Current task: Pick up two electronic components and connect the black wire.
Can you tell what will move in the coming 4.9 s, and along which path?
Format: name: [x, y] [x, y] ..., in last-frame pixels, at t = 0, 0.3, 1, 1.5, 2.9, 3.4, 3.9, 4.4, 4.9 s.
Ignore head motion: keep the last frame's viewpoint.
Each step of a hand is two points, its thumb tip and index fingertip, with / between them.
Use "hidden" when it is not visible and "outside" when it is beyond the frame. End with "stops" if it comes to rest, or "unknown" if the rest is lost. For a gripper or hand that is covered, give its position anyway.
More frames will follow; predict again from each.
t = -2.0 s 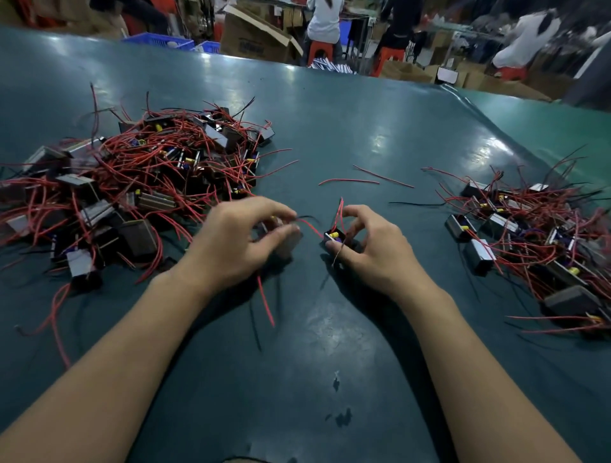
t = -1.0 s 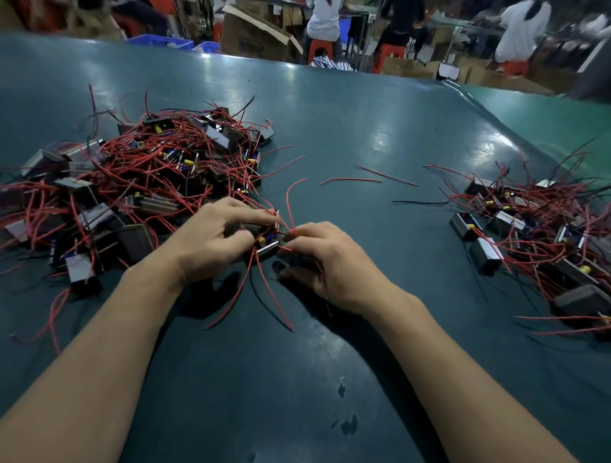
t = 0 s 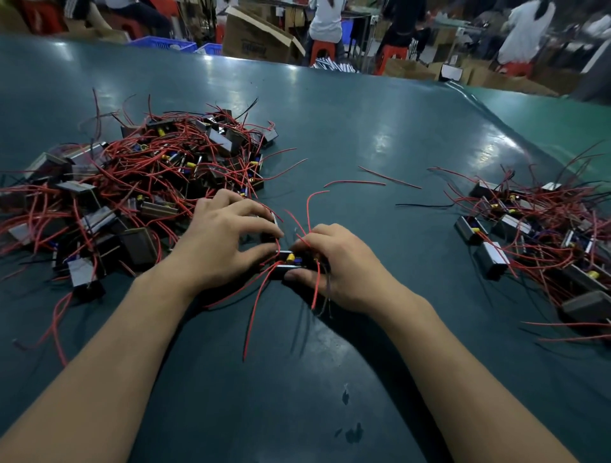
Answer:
black module with red and black wires: hidden hidden [355, 241] [350, 255] [336, 255] [341, 256] [342, 257] [333, 255] hidden
black module with red and black wires: [289, 263] [307, 252] [323, 255] [318, 258] [306, 271] [313, 273] [309, 272] [300, 277] [312, 280]
black module with red and black wires: [250, 236] [257, 228] [243, 222] [234, 218] stops
left hand: [278, 246]/[283, 234] [262, 218]/[266, 214] [233, 206]/[222, 200] [328, 255]/[338, 229] [306, 226]/[302, 227] [303, 229]/[303, 227] [297, 228]/[297, 227] [310, 233]/[297, 230] [323, 246]/[318, 229]
right hand: [284, 274]/[291, 251] [306, 260]/[303, 241] [349, 251]/[333, 202] [338, 251]/[338, 218] [349, 225]/[351, 217] [359, 212]/[357, 209] [341, 231]/[342, 225] [345, 230]/[348, 217] [336, 226]/[340, 210]

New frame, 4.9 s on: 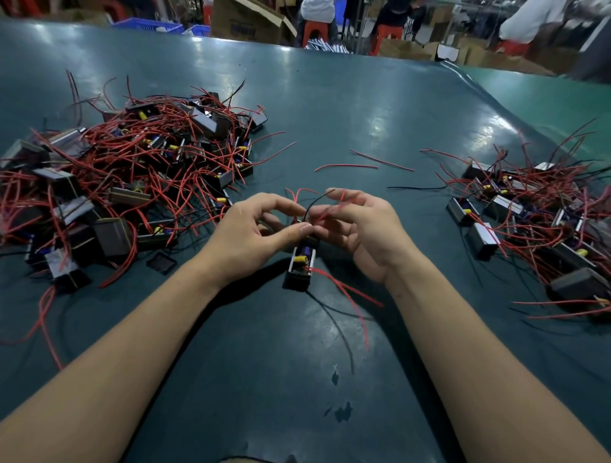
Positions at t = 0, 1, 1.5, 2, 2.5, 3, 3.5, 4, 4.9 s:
black module with red and black wires: hidden hidden hidden [316, 236] [311, 240] [370, 226] [321, 275] [316, 282] [314, 288]
black module with red and black wires: [301, 265] [294, 253] [303, 250] [288, 237] [287, 241] [292, 228] [300, 250] [293, 259] [285, 253]
left hand: [310, 230]/[306, 214] [293, 214]/[297, 208] [293, 217]/[295, 213] [290, 207]/[292, 206] [297, 210]/[303, 206] [290, 211]/[293, 209] [299, 206]/[292, 206] [303, 206]/[303, 205] [300, 196]/[300, 197]
right hand: [324, 211]/[328, 194] [300, 220]/[303, 201] [292, 226]/[291, 210] [324, 193]/[330, 195] [304, 226]/[302, 211] [366, 175]/[359, 170] [312, 212]/[308, 215] [307, 210]/[313, 208] [295, 224]/[302, 219]

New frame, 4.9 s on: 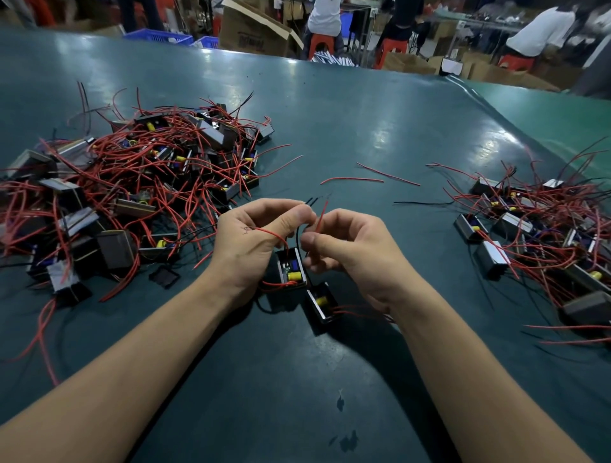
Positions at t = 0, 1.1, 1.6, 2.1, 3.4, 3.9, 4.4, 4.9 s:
black module with red and black wires: [321, 305] [302, 317] [298, 319] [284, 320] [270, 327] [271, 325] [272, 319] [263, 323]
black module with red and black wires: [291, 268] [300, 272] [296, 272] [288, 278] [288, 282] [286, 281] [284, 278] [259, 280]
left hand: [309, 212]/[309, 212] [303, 211]/[306, 219] [308, 219]/[310, 225] [314, 227]/[314, 227] [314, 231]/[316, 233] [312, 228]/[313, 232] [272, 206]/[295, 201] [245, 235]/[275, 210]
right hand: [302, 239]/[311, 234] [316, 214]/[322, 216] [326, 213]/[329, 217] [322, 220]/[321, 233] [319, 216]/[338, 250] [321, 229]/[320, 209] [314, 222]/[318, 227] [288, 239]/[286, 256]

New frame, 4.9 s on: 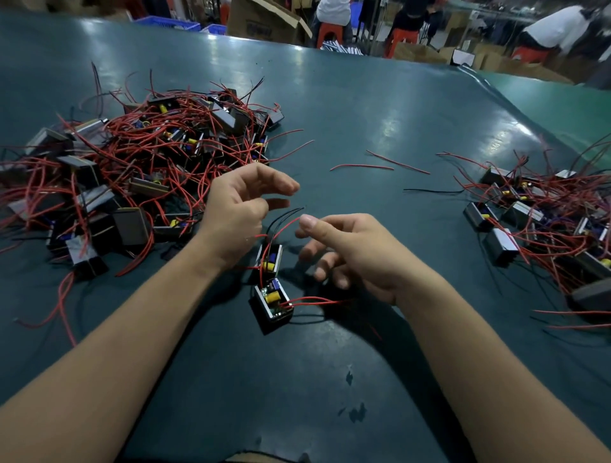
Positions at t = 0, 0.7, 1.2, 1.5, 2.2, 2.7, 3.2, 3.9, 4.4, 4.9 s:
black module with red and black wires: [273, 302] [309, 275] [359, 283] [361, 286] [334, 280] [324, 273] [308, 283] [303, 281] [306, 283] [308, 289]
black module with red and black wires: [269, 261] [315, 243] [303, 232] [305, 235] [314, 245] [306, 242] [309, 250] [305, 234] [303, 248] [302, 249]
left hand: [256, 216]/[287, 191] [268, 217]/[299, 208] [296, 182]/[297, 180] [301, 189]/[297, 179] [325, 210]/[330, 197] [316, 207]/[319, 188] [320, 213]/[323, 203] [316, 212]/[312, 211] [320, 212]/[318, 211] [315, 205]/[311, 205]
right hand: [298, 220]/[296, 238] [335, 211]/[337, 207] [349, 212]/[339, 205] [344, 198]/[338, 203] [334, 199]/[328, 190] [316, 209]/[324, 201] [333, 192]/[337, 202] [344, 183]/[338, 195] [331, 191]/[336, 198] [358, 178]/[360, 183]

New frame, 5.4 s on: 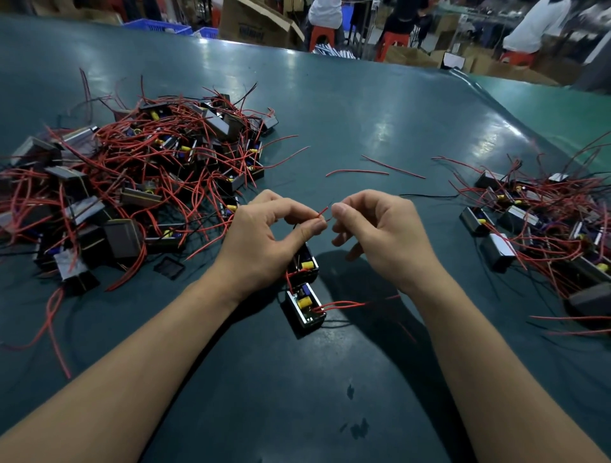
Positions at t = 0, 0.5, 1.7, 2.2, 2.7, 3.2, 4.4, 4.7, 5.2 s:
black module with red and black wires: [305, 305] [302, 299] [294, 302] [294, 302] [295, 302] [294, 300] [459, 269] stops
black module with red and black wires: [304, 264] [303, 259] [296, 260] [298, 260] [299, 262] [299, 260] [478, 252] stops
black module with red and black wires: [228, 208] [228, 208] [228, 208] [228, 208] [228, 208] [228, 208] hidden hidden [323, 223]
left hand: [322, 225]/[322, 216] [320, 215]/[327, 201] [313, 222]/[323, 226] [314, 224]/[322, 226] [316, 222]/[323, 226] [312, 223]/[318, 223] [244, 198]/[218, 188] [243, 211]/[223, 201] [311, 229]/[322, 190]
right hand: [334, 207]/[335, 217] [337, 205]/[336, 205] [331, 208]/[327, 209] [328, 211]/[335, 231] [334, 214]/[331, 211] [325, 208]/[336, 237] [315, 230]/[329, 226] [322, 228]/[336, 230] [368, 205]/[369, 201]

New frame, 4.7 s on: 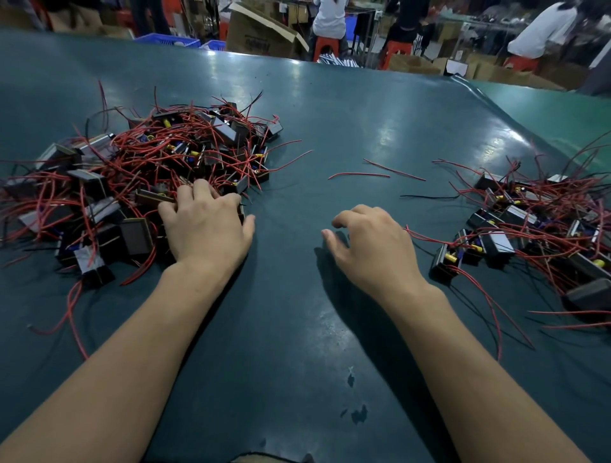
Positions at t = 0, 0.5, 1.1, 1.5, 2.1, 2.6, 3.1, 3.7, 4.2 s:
black module with red and black wires: hidden [324, 219] [325, 245] [340, 242] [329, 248] [341, 268] [338, 270] [351, 274] [325, 273]
black module with red and black wires: hidden hidden hidden hidden [291, 266] [295, 269] [299, 272] [329, 254] [317, 258]
left hand: [250, 211]/[231, 201] [314, 226]/[324, 189] [266, 215]/[272, 209] [261, 201]/[239, 186] [305, 272]/[290, 255] [300, 235]/[297, 236] [308, 242]/[305, 238] [330, 221]/[332, 221] [330, 223]/[332, 225]
right hand: [325, 226]/[339, 228] [369, 204]/[370, 200] [348, 222]/[334, 228] [368, 199]/[357, 227] [369, 257]/[338, 233] [368, 259]/[366, 252] [367, 235]/[376, 258] [348, 229]/[344, 215] [333, 229]/[342, 225]

